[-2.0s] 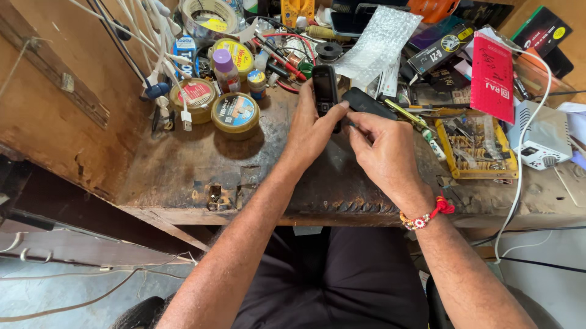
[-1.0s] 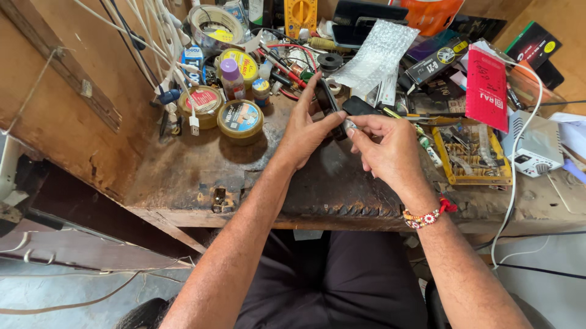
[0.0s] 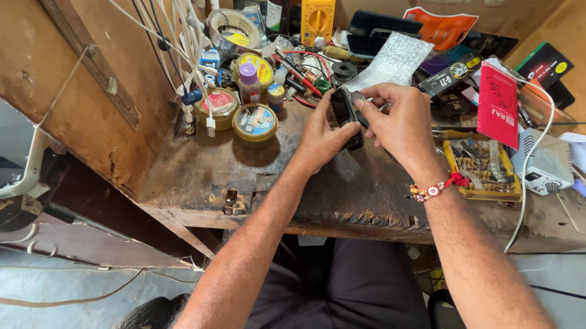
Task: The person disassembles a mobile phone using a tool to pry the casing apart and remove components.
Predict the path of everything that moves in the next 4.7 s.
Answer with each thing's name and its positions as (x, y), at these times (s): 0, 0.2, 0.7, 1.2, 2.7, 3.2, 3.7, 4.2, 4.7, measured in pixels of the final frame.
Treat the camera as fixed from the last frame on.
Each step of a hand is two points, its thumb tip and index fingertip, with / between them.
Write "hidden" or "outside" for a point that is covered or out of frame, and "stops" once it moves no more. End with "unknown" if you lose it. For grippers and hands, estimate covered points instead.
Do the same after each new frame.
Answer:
black keypad mobile phone: (346, 115) (346, 116) (344, 116) (346, 117) (354, 116) (355, 116) (356, 117) (363, 120) (367, 122)
flat metal pry tool with blue label: (361, 109) (359, 107) (359, 105) (362, 112) (374, 97) (370, 99) (383, 114) (383, 103) (396, 110)
left hand: (357, 126)/(341, 90) (357, 126)/(340, 90) (358, 124)/(345, 95) (357, 128)/(346, 91) (365, 124)/(350, 86) (365, 125)/(347, 87) (366, 129)/(350, 89) (370, 132)/(359, 87) (372, 135)/(366, 86)
right hand: (360, 103)/(360, 96) (358, 104)/(356, 99) (353, 103)/(354, 95) (356, 104)/(356, 107) (374, 98)/(375, 87) (372, 99)/(372, 87) (375, 103)/(373, 101) (381, 104)/(376, 100) (388, 105)/(385, 103)

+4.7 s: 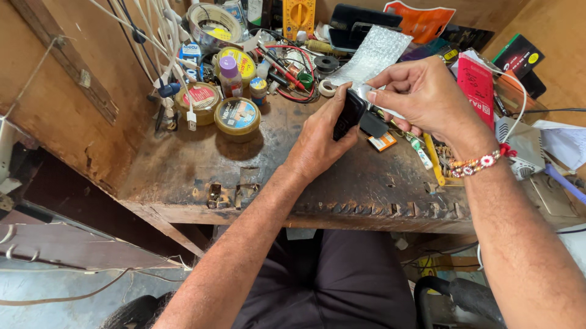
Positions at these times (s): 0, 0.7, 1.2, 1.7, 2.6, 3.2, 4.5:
black keypad mobile phone: (350, 114) (348, 112) (337, 105) (341, 108) (355, 105) (350, 121) (344, 128)
flat metal pry tool with blue label: (377, 101) (377, 102) (382, 112) (374, 121) (393, 116) (386, 131) (373, 141)
left hand: (355, 127)/(347, 78) (355, 126)/(345, 75) (335, 100)/(331, 85) (337, 100)/(330, 92) (342, 103)/(347, 99) (347, 101)/(353, 109) (341, 107)/(348, 104)
right hand: (369, 96)/(366, 94) (365, 91)/(361, 90) (378, 104)/(382, 107) (349, 126)/(360, 114) (358, 112)/(374, 94) (356, 127)/(362, 105) (351, 131)/(347, 115)

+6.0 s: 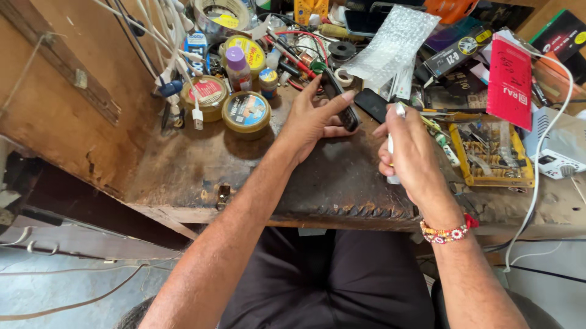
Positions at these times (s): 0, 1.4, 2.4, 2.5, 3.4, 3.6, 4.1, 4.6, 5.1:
black keypad mobile phone: (339, 99) (333, 101) (334, 101) (334, 101) (331, 97) (329, 93) stops
flat metal pry tool with blue label: (394, 142) (369, 120) (364, 120) (364, 119) (370, 111) (364, 107) (360, 105) (360, 106) (358, 100)
left hand: (348, 96)/(336, 76) (342, 92)/(316, 80) (347, 105)/(321, 73) (347, 108)/(324, 73) (327, 88)/(327, 84) (322, 83)/(328, 84) (323, 81)/(328, 81) stops
right hand: (394, 107)/(383, 118) (361, 121)/(363, 103) (359, 122)/(357, 109) (362, 122)/(358, 111) (362, 116)/(367, 94) (356, 109)/(361, 89) (352, 106)/(355, 86) (354, 106)/(356, 87) (357, 104)/(354, 90)

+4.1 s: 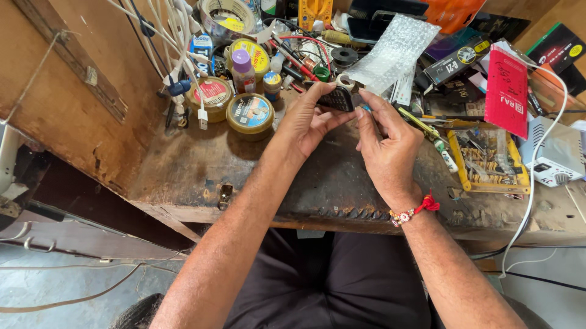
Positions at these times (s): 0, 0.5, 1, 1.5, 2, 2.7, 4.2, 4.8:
black keypad mobile phone: (333, 98) (334, 96) (334, 97) (336, 102) (343, 96) (347, 104) (348, 108) (353, 107)
flat metal pry tool with blue label: (367, 110) (367, 111) (365, 105) (363, 120) (384, 113) (383, 120) (380, 135) (366, 141)
left hand: (330, 85)/(334, 85) (332, 84)/(337, 86) (333, 85)/(337, 88) (332, 88)/(340, 91) (339, 89)/(338, 82) (348, 103)/(340, 80) (344, 94)/(352, 96) (346, 95)/(356, 96)
right hand: (359, 110)/(363, 91) (361, 111)/(363, 92) (364, 108)/(362, 95) (359, 114)/(356, 98) (371, 112)/(375, 102) (366, 117)/(364, 102) (363, 125)/(367, 98) (363, 127)/(369, 92)

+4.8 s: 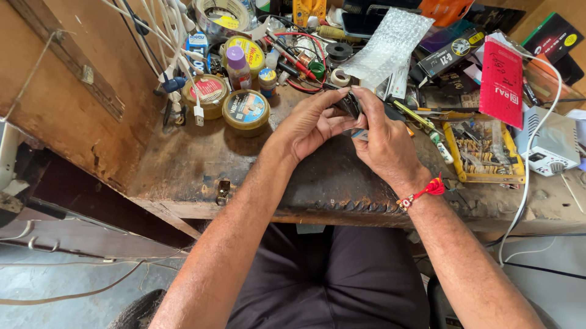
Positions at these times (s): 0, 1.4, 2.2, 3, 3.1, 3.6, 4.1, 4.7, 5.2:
flat metal pry tool with blue label: (360, 134) (386, 128) (377, 120) (372, 129) (372, 129) (360, 119) (367, 122) (362, 117) (363, 122)
left hand: (340, 90)/(350, 91) (337, 78)/(342, 87) (334, 88)/(322, 68) (340, 90)/(321, 67) (340, 90)/(322, 68) (340, 91)/(325, 67) (341, 93)/(330, 70) (343, 94)/(334, 72) (343, 93)/(327, 67)
right hand: (357, 121)/(361, 85) (370, 107)/(378, 83) (369, 115)/(365, 106) (362, 122)/(362, 110) (361, 121)/(362, 108) (358, 121)/(358, 110) (359, 117)/(358, 108) (357, 115)/(354, 113) (357, 121)/(356, 109)

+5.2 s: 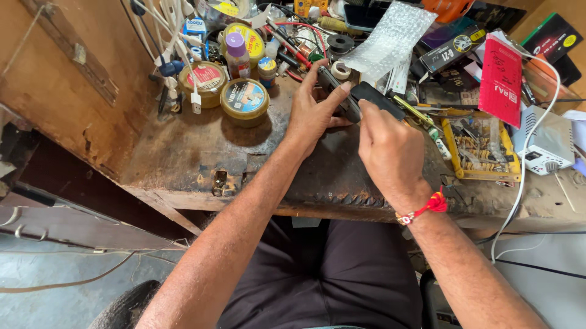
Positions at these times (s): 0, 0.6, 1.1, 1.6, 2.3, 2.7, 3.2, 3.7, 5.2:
flat metal pry tool with blue label: (368, 116) (369, 123) (369, 119) (367, 119) (369, 121) (371, 122) (372, 125) (389, 112) (375, 129)
left hand: (348, 87)/(332, 59) (345, 84)/(334, 54) (351, 106)/(333, 56) (349, 106)/(334, 56) (349, 101)/(337, 61) (352, 106)/(335, 58) (349, 105)/(336, 57) (348, 102)/(339, 65) (360, 108)/(346, 69)
right hand: (362, 115)/(361, 104) (360, 116)/(358, 107) (361, 117)/(358, 113) (360, 117)/(358, 113) (362, 115)/(362, 105) (359, 115)/(360, 106) (362, 117)/(361, 108) (377, 108)/(381, 104) (363, 119)/(365, 116)

